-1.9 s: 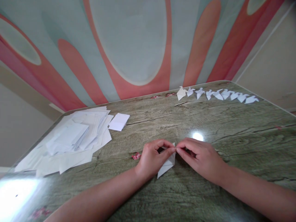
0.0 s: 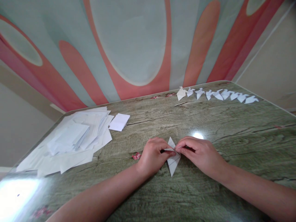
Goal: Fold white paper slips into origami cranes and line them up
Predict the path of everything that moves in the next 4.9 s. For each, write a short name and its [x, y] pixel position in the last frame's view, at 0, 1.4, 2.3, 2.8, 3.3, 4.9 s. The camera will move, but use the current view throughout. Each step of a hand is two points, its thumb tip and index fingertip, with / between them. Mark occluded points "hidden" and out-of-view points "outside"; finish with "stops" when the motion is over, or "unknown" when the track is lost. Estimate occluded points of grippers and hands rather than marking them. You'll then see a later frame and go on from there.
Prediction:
white origami crane: [173, 156] [172, 152] [172, 153] [172, 152] [172, 152] [193, 115]
left hand: [175, 153]/[175, 154] [171, 150]/[168, 151] [164, 150]/[163, 154] [168, 150]/[164, 154] [165, 148]/[164, 150] [159, 144]/[165, 141]
right hand: [178, 147]/[178, 152] [177, 150]/[181, 153] [179, 152]/[178, 151] [175, 151]/[178, 154] [177, 152]/[181, 153] [194, 114]/[194, 111]

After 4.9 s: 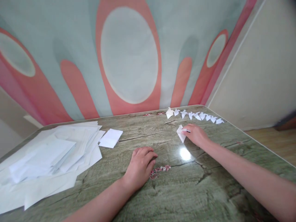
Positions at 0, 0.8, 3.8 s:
white origami crane: [182, 133] hidden [177, 121]
left hand: [154, 161]/[159, 158] [153, 162]/[158, 159] [119, 170]/[126, 165]

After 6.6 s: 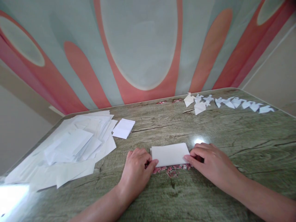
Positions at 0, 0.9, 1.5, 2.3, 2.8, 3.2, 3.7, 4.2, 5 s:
lined white paper slip: [170, 155] [170, 154] [169, 155] [170, 153] [170, 154] [167, 158] [169, 166] [177, 167] [174, 176]
left hand: [156, 160]/[151, 168] [155, 160]/[151, 167] [154, 160]/[156, 157] [160, 181]/[167, 166] [150, 182]/[155, 169] [148, 171]/[154, 167] [162, 176]/[174, 161] [165, 176]/[173, 166] [170, 208]/[174, 171]
right hand: [187, 156]/[194, 163] [186, 153]/[196, 162] [186, 153]/[196, 162] [186, 174]/[177, 169] [197, 169]/[192, 169] [200, 156]/[194, 160] [184, 166]/[177, 142] [188, 171]/[185, 163] [186, 182]/[175, 170]

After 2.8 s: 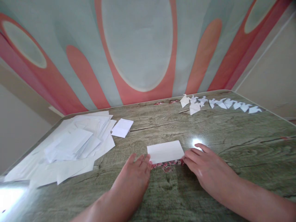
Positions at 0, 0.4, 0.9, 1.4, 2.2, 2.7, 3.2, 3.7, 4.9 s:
lined white paper slip: [166, 152] [163, 154] [165, 162] [172, 163] [169, 171] [168, 171] [166, 161] [167, 160] [168, 163]
left hand: [147, 177]/[152, 166] [145, 166]/[151, 163] [158, 171]/[169, 156] [161, 171]/[168, 162] [164, 199]/[169, 166] [165, 201]/[171, 163] [164, 174]/[168, 168] [161, 175]/[163, 177] [161, 165]/[159, 151]
right hand: [190, 164]/[186, 165] [193, 152]/[188, 157] [178, 162]/[172, 140] [182, 166]/[179, 159] [180, 176]/[169, 166] [178, 186]/[168, 164] [178, 172]/[170, 162] [178, 166]/[179, 169] [176, 164]/[182, 171]

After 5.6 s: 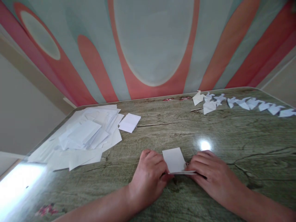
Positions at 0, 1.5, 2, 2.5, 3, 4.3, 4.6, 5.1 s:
lined white paper slip: [175, 162] [176, 161] [176, 161] [177, 164] [177, 164] [179, 161] [179, 161] [182, 162]
left hand: [172, 175]/[167, 177] [168, 163]/[166, 154] [168, 162]/[165, 155] [169, 161]/[164, 158] [169, 163]/[173, 165] [181, 178]/[176, 167] [181, 178]/[174, 164] [178, 180]/[176, 165]
right hand: [187, 171]/[189, 176] [186, 164]/[192, 171] [186, 164]/[192, 171] [187, 165]/[193, 171] [187, 164]/[193, 169] [192, 181]/[184, 179] [195, 176]/[187, 176] [203, 168]/[196, 174]

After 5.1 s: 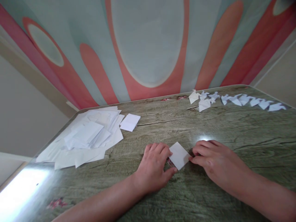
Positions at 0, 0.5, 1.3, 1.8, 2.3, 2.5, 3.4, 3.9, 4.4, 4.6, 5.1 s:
lined white paper slip: [179, 155] [177, 155] [181, 170] [174, 161] [174, 162] [174, 162] [178, 156] [173, 157] [174, 156] [175, 155] [173, 145]
left hand: [175, 171]/[173, 158] [172, 163]/[171, 152] [180, 169]/[181, 151] [174, 162]/[168, 154] [182, 173]/[172, 157] [182, 170]/[171, 155] [159, 151]/[169, 135] [174, 184]/[170, 150] [167, 175]/[171, 151] [163, 166]/[172, 152] [161, 155]/[160, 159]
right hand: [197, 160]/[191, 165] [187, 157]/[182, 147] [185, 156]/[183, 156] [180, 157]/[178, 157] [179, 167]/[174, 149] [180, 162]/[174, 147] [189, 144]/[186, 129] [187, 163]/[176, 147] [191, 157]/[177, 148] [191, 156]/[178, 153] [190, 151]/[192, 156]

